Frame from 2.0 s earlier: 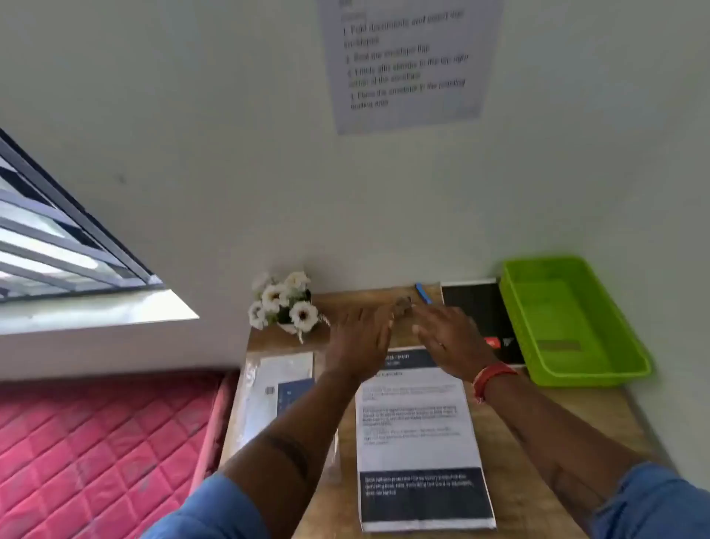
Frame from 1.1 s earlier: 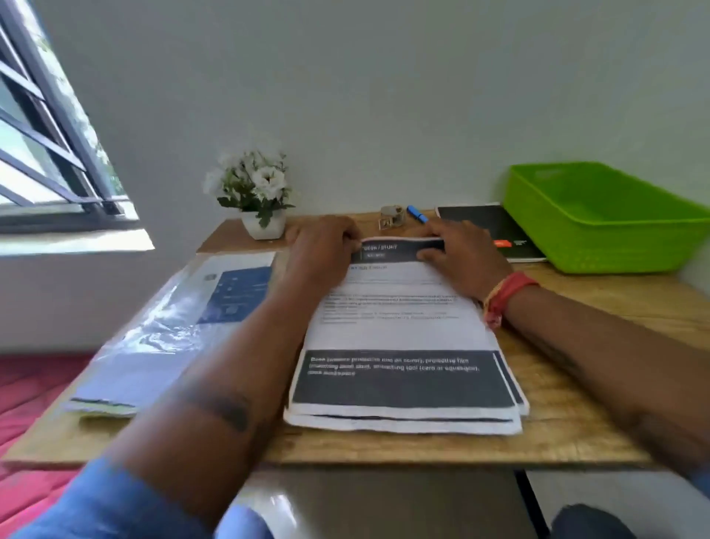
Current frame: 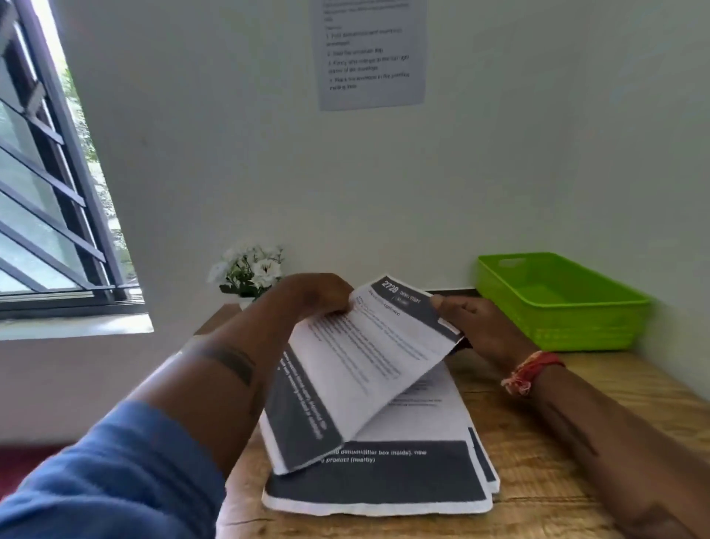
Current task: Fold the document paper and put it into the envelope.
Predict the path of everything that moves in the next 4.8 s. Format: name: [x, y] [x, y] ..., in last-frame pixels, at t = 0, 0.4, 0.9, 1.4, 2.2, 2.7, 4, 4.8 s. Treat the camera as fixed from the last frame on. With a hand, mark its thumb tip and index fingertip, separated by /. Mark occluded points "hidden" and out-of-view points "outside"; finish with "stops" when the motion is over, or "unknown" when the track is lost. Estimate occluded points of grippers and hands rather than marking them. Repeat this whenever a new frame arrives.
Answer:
printed document sheet: [353, 367] [360, 373] [360, 379] [358, 384] [359, 388] [361, 387] [394, 364] [403, 361]
left hand: [347, 306]/[348, 315] [382, 333]/[384, 315] [382, 339]/[382, 329] [398, 352]/[402, 334] [401, 355]/[390, 329] [398, 354]/[385, 330] [395, 342]/[384, 336] [414, 385]/[396, 337]
right hand: [435, 297]/[425, 317] [410, 322]/[405, 329] [400, 357]/[400, 351] [405, 366]/[409, 348] [415, 350]/[398, 351] [399, 328]/[389, 330] [395, 310]/[402, 286] [407, 328]/[416, 308]

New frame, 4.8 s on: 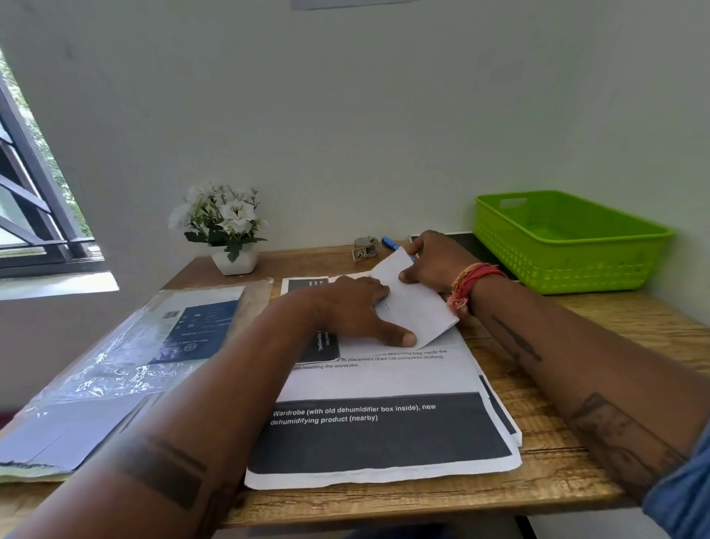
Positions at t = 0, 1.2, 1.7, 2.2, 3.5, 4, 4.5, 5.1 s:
printed document sheet: [399, 308] [359, 316] [365, 317] [366, 316] [368, 314] [369, 314] [369, 315] [378, 319]
left hand: [410, 335]/[388, 284] [349, 278]/[341, 241] [350, 293]/[368, 279] [346, 297]/[370, 276] [348, 294]/[358, 273] [347, 296]/[356, 278] [346, 296]/[357, 282] [368, 289]/[365, 276]
right hand: [400, 275]/[410, 253] [368, 296]/[360, 283] [370, 290]/[371, 287] [377, 297]/[386, 287] [390, 283]/[376, 289] [395, 274]/[370, 272] [364, 270]/[374, 274] [379, 249]/[380, 251]

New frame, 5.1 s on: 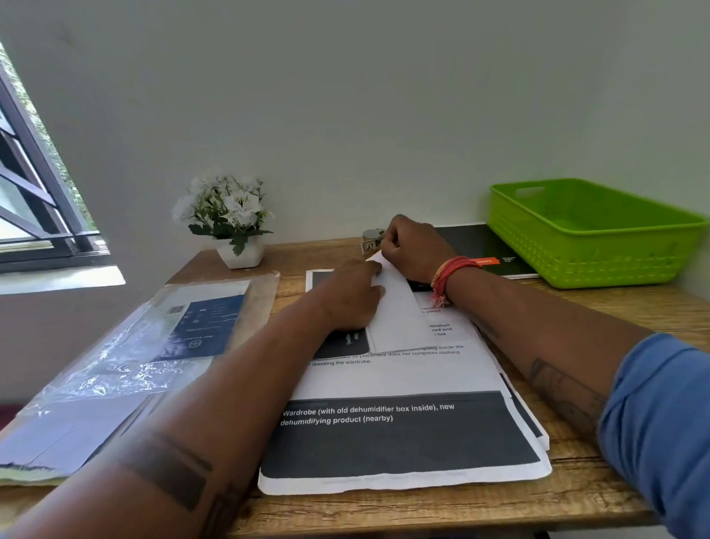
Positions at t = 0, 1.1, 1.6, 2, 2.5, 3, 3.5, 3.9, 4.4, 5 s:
printed document sheet: [388, 313] [395, 302] [391, 301] [393, 301] [389, 295] [375, 303] [359, 312] [353, 311] [363, 314] [363, 312]
left hand: [379, 282]/[375, 269] [346, 289]/[336, 276] [347, 284]/[330, 276] [344, 291]/[338, 282] [373, 277]/[350, 278] [370, 292]/[357, 273] [321, 266]/[328, 268] [329, 282]/[329, 253] [346, 285]/[358, 273] [362, 284]/[360, 266]
right hand: [390, 241]/[390, 243] [383, 249]/[394, 221] [392, 261]/[391, 249] [388, 254]/[391, 249] [363, 243]/[366, 232] [361, 244]/[350, 252] [355, 290]/[342, 276] [354, 292]/[343, 282] [351, 289]/[377, 283] [369, 304]/[399, 299]

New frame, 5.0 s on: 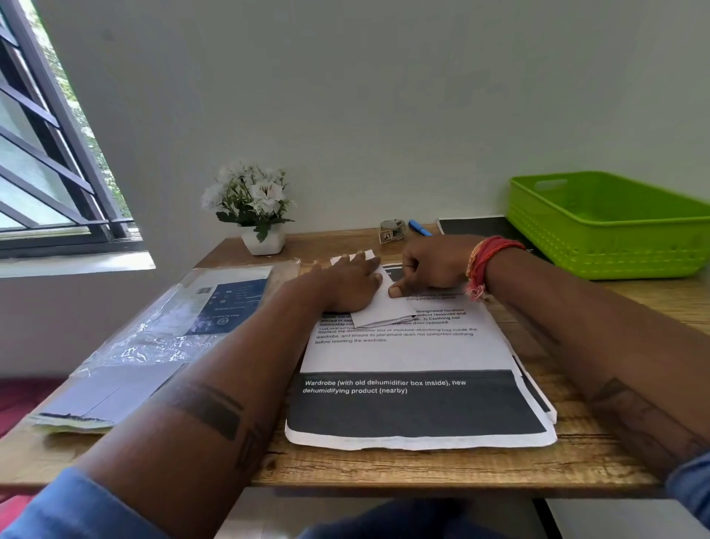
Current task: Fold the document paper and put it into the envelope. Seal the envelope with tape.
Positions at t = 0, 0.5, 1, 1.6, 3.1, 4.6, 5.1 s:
white envelope with yellow strip: hidden hidden hidden hidden hidden [73, 389] [26, 358]
left hand: [379, 271]/[378, 254] [379, 272]/[377, 255] [380, 273]/[371, 253] [380, 274]/[371, 252] [380, 272]/[370, 253] [21, 413]/[86, 370] outside
right hand: [385, 290]/[415, 287] [406, 313]/[420, 300] [413, 272]/[398, 271] [403, 263]/[369, 262] [405, 309]/[389, 248] [86, 411]/[111, 410] [11, 318]/[52, 325]

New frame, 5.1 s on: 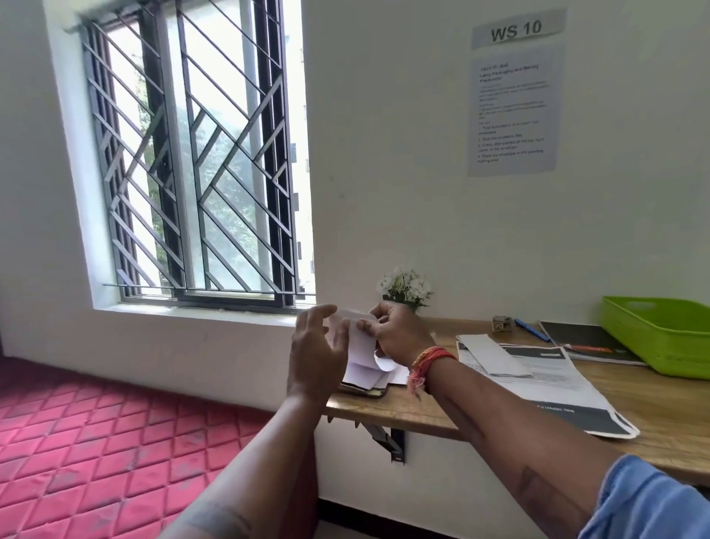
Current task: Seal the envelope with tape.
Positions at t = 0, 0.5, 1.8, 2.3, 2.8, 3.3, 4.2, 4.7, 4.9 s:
printed document sheet: [491, 355] [491, 355] [491, 355] [491, 355] [506, 357] [515, 325] [527, 315] [536, 303] [532, 307]
white envelope with yellow strip: [357, 339] [375, 265] [488, 345] [486, 353] [490, 349] [490, 352] [491, 344] stops
plain white envelope: [362, 371] [372, 373] [393, 354] stops
left hand: [345, 322]/[338, 312] [360, 265]/[369, 271] [490, 339]/[488, 326] [489, 342]/[486, 325] [492, 342]/[491, 323] [506, 340]/[499, 341] [512, 352]/[501, 337] stops
right hand: [356, 321]/[366, 328] [388, 257]/[383, 247] [488, 330]/[494, 335] [481, 331]/[493, 340] [488, 333]/[490, 328] [519, 304]/[521, 303] [522, 322]/[517, 322] [534, 308]/[532, 302] [525, 314]/[525, 308]

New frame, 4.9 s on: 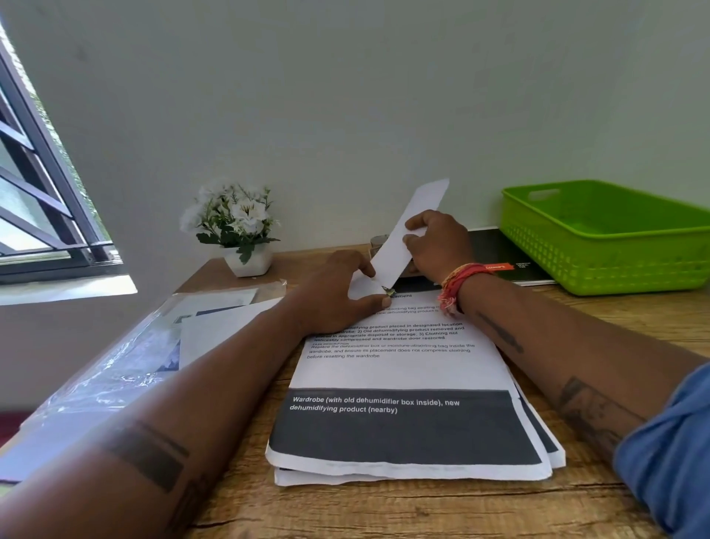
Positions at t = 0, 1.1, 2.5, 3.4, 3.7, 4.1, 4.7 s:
printed document sheet: [406, 233] [394, 260] [385, 282] hidden hidden hidden hidden
white envelope with yellow strip: [362, 290] [362, 288] [366, 288] [366, 304] stops
left hand: [389, 300]/[373, 275] [388, 300]/[372, 271] [391, 302]/[373, 272] [369, 279]/[371, 274] [366, 285]/[365, 286] stops
right hand: [407, 235]/[407, 224] [402, 240]/[394, 248] [386, 269]/[386, 281] [407, 266]/[400, 275] [390, 277]/[395, 290] [373, 282]/[387, 286] [388, 291]/[397, 290]

